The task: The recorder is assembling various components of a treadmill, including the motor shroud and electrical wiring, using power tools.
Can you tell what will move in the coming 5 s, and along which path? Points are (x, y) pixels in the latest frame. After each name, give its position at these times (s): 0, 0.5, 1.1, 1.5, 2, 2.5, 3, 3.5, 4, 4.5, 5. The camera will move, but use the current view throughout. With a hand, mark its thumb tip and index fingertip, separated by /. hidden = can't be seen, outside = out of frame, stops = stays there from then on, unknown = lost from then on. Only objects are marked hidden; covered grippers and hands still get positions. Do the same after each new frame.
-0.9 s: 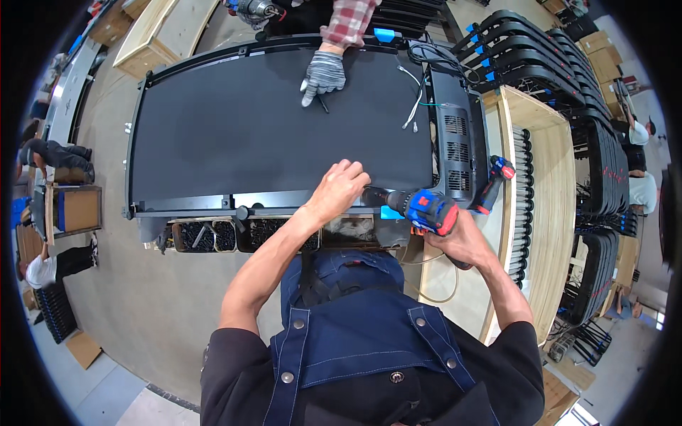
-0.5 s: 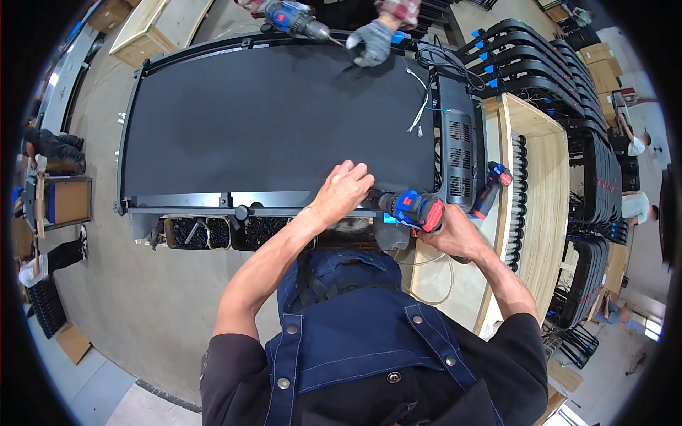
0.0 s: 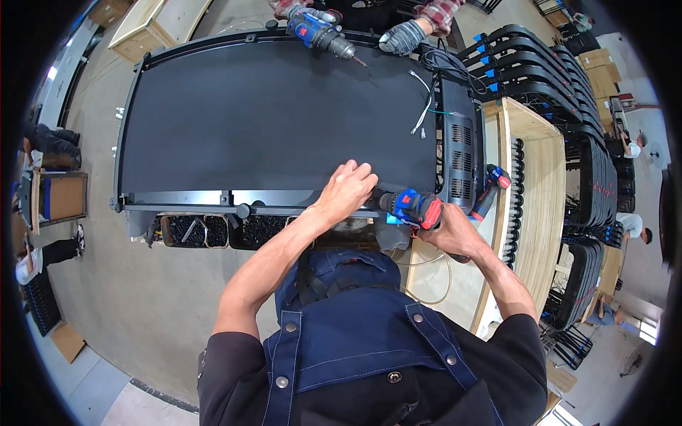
blue and red cordless drill: (412, 208) (397, 221) (398, 213) (410, 255) (401, 269) (386, 264) (389, 265) (402, 272) (413, 218) (408, 216) (398, 212)
small black screw: hidden hidden hidden hidden hidden (326, 244) (333, 244) (357, 234) hidden hidden hidden
left hand: (368, 193)/(367, 186) (369, 192)/(368, 188) (356, 214)/(357, 207) (304, 240)/(303, 234) (302, 240)/(300, 238) (309, 235)/(317, 236) (319, 232)/(328, 237) (343, 219)/(357, 229) (380, 217)/(395, 226) (386, 220)/(388, 220) (427, 217)/(420, 206)
right hand: (426, 234)/(426, 218) (422, 231)/(418, 211) (430, 217)/(411, 194) (420, 268)/(413, 244) (402, 288)/(404, 264) (384, 284)/(387, 265) (380, 283)/(382, 265) (397, 282)/(400, 257) (422, 240)/(426, 228) (419, 235)/(424, 222) (425, 231)/(424, 220)

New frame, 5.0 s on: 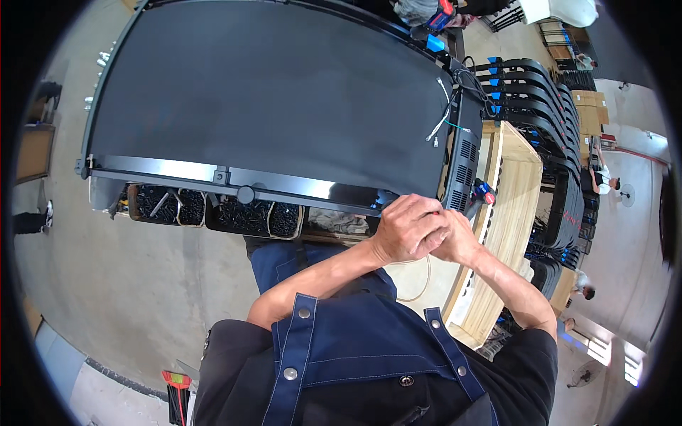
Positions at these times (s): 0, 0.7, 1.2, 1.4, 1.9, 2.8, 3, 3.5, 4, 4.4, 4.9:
blue and red cordless drill: (416, 220) (340, 247) (330, 226) (333, 225) hidden hidden hidden hidden hidden hidden hidden
black treadmill deck: (283, 94) (283, 94) (283, 94) (277, 88) (267, 111) (116, 169) (95, 167) (75, 145) (79, 154) (63, 174) (43, 188)
left hand: (446, 232)/(441, 220) (219, 201)/(203, 177) (216, 182)/(217, 177) (213, 184)/(213, 181) (130, 226)/(115, 205) unknown
right hand: (428, 239)/(428, 229) (339, 261)/(352, 241) (316, 229)/(322, 221) (279, 199)/(277, 195) (259, 72)/(233, 72) (108, 155)/(109, 177) (95, 184)/(102, 201) (67, 178)/(72, 189) (58, 146)/(62, 154) (53, 140)/(55, 147) unknown

